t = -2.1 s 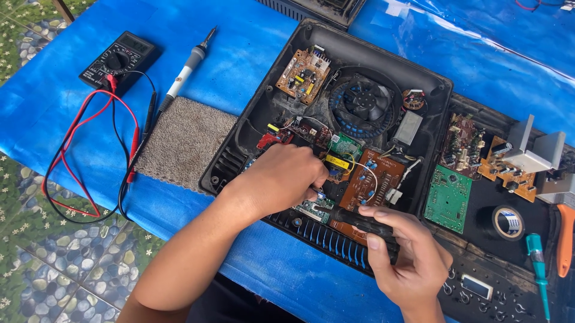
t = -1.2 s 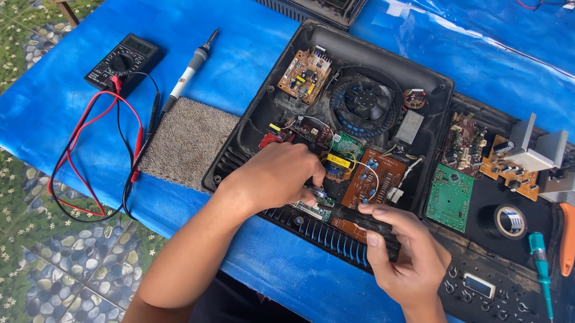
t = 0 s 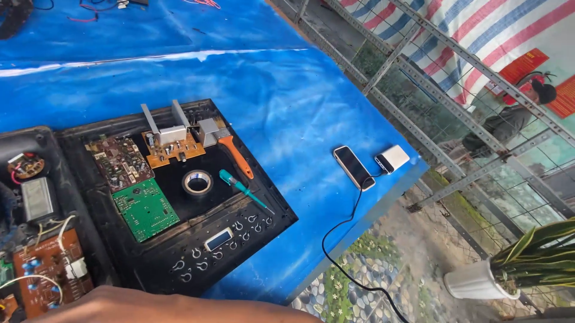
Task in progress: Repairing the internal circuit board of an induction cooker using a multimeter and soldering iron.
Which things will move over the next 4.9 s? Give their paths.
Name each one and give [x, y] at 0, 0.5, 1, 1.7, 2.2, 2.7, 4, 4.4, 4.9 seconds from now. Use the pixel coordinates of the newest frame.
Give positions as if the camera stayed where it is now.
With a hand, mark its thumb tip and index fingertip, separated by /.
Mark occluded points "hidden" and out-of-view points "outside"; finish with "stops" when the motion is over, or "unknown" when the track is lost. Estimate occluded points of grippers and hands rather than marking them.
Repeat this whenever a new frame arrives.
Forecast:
right hand: outside/[22, 317] outside outside outside outside/[19, 301] outside outside outside/[3, 310] outside

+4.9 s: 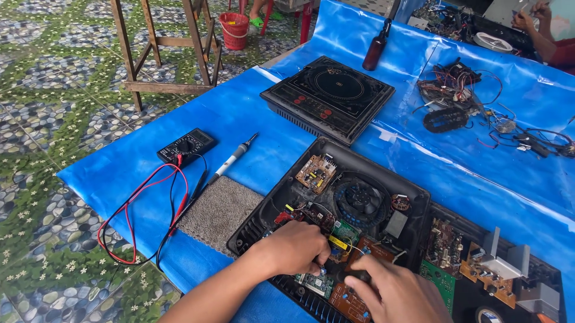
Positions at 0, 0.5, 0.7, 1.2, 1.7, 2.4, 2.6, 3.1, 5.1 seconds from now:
right hand: [346, 275]/[353, 272] [347, 271]/[376, 279] [357, 269]/[354, 252] [358, 279]/[362, 267] [350, 279]/[381, 287] [352, 276]/[348, 257] [343, 280]/[381, 291] [349, 278]/[349, 258] unknown

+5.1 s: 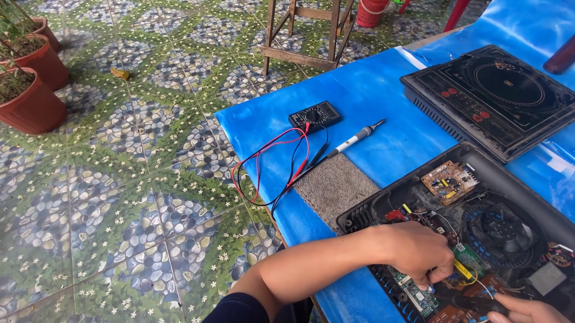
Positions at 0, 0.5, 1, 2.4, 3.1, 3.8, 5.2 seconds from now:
black-handled screwdriver: hidden hidden hidden [489, 305] [487, 309] outside [501, 296]
left hand: [419, 288]/[426, 281] [420, 287]/[424, 280] [418, 285]/[425, 278] [424, 285]/[430, 279] [425, 286]/[430, 279] [426, 287]/[433, 278] [455, 285]/[429, 276]

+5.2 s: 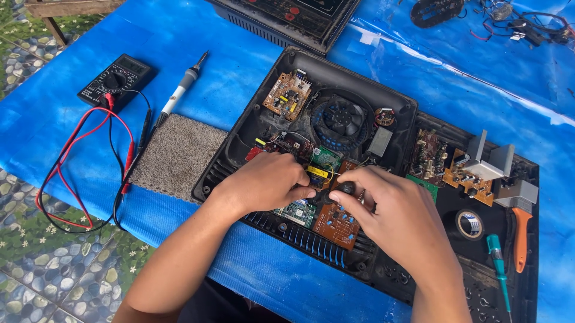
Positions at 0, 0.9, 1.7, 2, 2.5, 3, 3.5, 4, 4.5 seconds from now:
black-handled screwdriver: [341, 188] [333, 194] [335, 192] [333, 198] [313, 197] [315, 195] [310, 200] [304, 206] [310, 205]
left hand: [314, 194]/[295, 198] [332, 206]/[318, 196] [330, 209]/[327, 189] [326, 211]/[327, 188] [285, 244]/[311, 176] [294, 231]/[310, 178] [308, 207]/[307, 174] [304, 199]/[305, 174] [301, 197]/[306, 173]
right hand: [334, 199]/[341, 187] [344, 202]/[342, 187] [342, 207]/[348, 195] [333, 207]/[357, 203] [312, 207]/[318, 188] [314, 203]/[315, 186] [313, 195]/[318, 192] [367, 171]/[377, 177] [323, 218]/[316, 194]

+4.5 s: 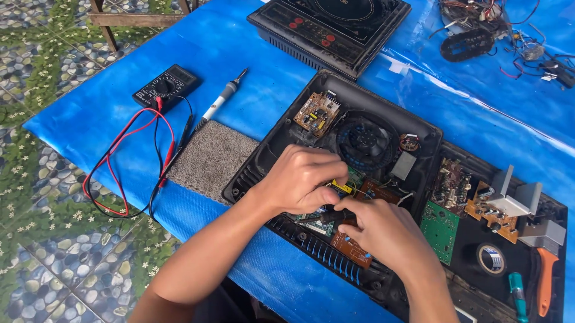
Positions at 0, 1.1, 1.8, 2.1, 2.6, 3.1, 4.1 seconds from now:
black-handled screwdriver: [334, 215] [454, 221] [468, 198] [462, 201] [466, 206] [475, 207] [443, 215]
left hand: [334, 202]/[335, 183] [322, 226]/[328, 214] [349, 181]/[345, 180] [340, 193]/[344, 177] [312, 180]/[345, 178] [335, 183]/[349, 178] [333, 219]/[334, 212]
right hand: [343, 231]/[338, 207] [444, 233]/[453, 214] [458, 205]/[471, 196] [444, 203]/[460, 196] [458, 211]/[468, 197] [466, 211]/[478, 193] [431, 219]/[446, 204]

